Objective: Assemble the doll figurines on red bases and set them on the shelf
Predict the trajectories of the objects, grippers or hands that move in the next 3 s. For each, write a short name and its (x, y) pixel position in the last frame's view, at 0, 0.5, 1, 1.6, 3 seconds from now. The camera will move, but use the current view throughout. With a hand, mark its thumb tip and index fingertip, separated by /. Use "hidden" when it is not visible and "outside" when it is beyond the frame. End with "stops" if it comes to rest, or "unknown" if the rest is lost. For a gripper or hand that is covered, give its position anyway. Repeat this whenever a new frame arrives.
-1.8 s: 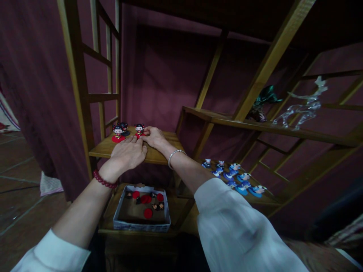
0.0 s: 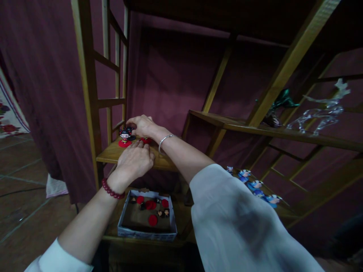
left hand: (153, 151)/(149, 149) (155, 150)/(149, 149) (155, 150)/(150, 149) (154, 150)/(149, 149) (150, 178)/(152, 161)

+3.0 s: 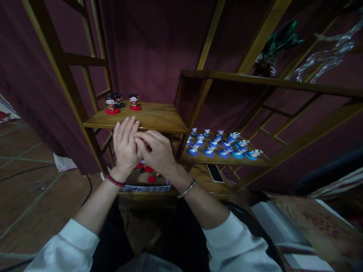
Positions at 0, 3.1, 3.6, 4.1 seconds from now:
left hand: (139, 137)/(140, 122) (151, 174)/(154, 174) (143, 175)/(145, 175) (142, 175)/(143, 169)
right hand: (139, 139)/(134, 137) (162, 181)/(160, 177) (159, 179)/(157, 178) (158, 178)/(156, 178)

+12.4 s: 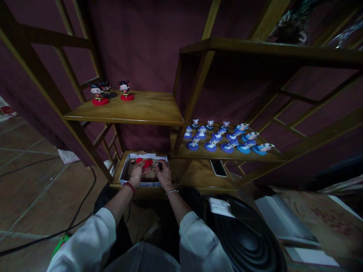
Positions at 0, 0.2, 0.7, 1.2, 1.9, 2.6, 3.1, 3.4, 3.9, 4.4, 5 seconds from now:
left hand: (145, 163)/(147, 161) (145, 165)/(147, 163) (145, 168)/(146, 166) (146, 169)/(147, 167) (145, 169)/(146, 168) (146, 170)/(146, 167) (147, 169)/(146, 169) (148, 169)/(147, 169) stops
right hand: (157, 165)/(157, 162) (155, 166)/(155, 162) (153, 169)/(153, 165) (152, 170)/(152, 166) (153, 169)/(152, 167) (152, 169)/(152, 167) (151, 168)/(152, 166) (151, 169)/(151, 165) (152, 170)/(149, 167) stops

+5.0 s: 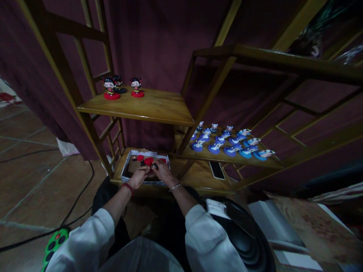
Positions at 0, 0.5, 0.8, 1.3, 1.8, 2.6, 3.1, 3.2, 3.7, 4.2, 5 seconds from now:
black-haired doll figurine in red outfit: (154, 165) (153, 163) (152, 161) (153, 161) (152, 158) (151, 155) (151, 153) (151, 153) (151, 141) (153, 112) (156, 91)
round red base: hidden (149, 169) (149, 168) (150, 168) (151, 165) (150, 162) (151, 160) (151, 160) (150, 150) (153, 124) (157, 101)
left hand: (152, 167)/(151, 168) (151, 166)/(150, 167) (150, 165)/(150, 165) (152, 165)/(151, 164) (150, 162)/(151, 162) (149, 161)/(149, 160) (150, 164)/(151, 157) (151, 164)/(151, 156) (149, 155)/(149, 145) (150, 130)/(150, 122) (145, 111)/(154, 102)
right hand: (153, 167)/(151, 165) (153, 167)/(151, 159) (153, 165)/(152, 159) (153, 164)/(153, 156) (151, 165)/(153, 156) (148, 165)/(152, 161) (149, 165)/(152, 156) (150, 164)/(151, 155) (150, 157)/(151, 147) (151, 133)/(149, 116) (156, 105)/(154, 94)

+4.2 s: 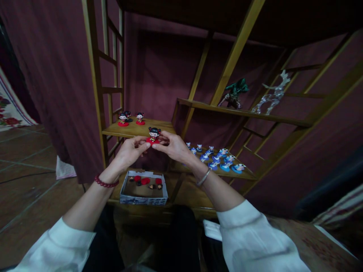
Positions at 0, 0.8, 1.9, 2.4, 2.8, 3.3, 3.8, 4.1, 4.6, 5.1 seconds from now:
black-haired doll figurine in red outfit: (154, 134) (155, 122) (154, 120) stops
round red base: (153, 141) (155, 128) (155, 126) stops
left hand: (152, 145)/(151, 140) (148, 134)/(153, 128) (157, 131)/(154, 128) stops
right hand: (152, 146)/(151, 137) (155, 131)/(153, 124) unknown

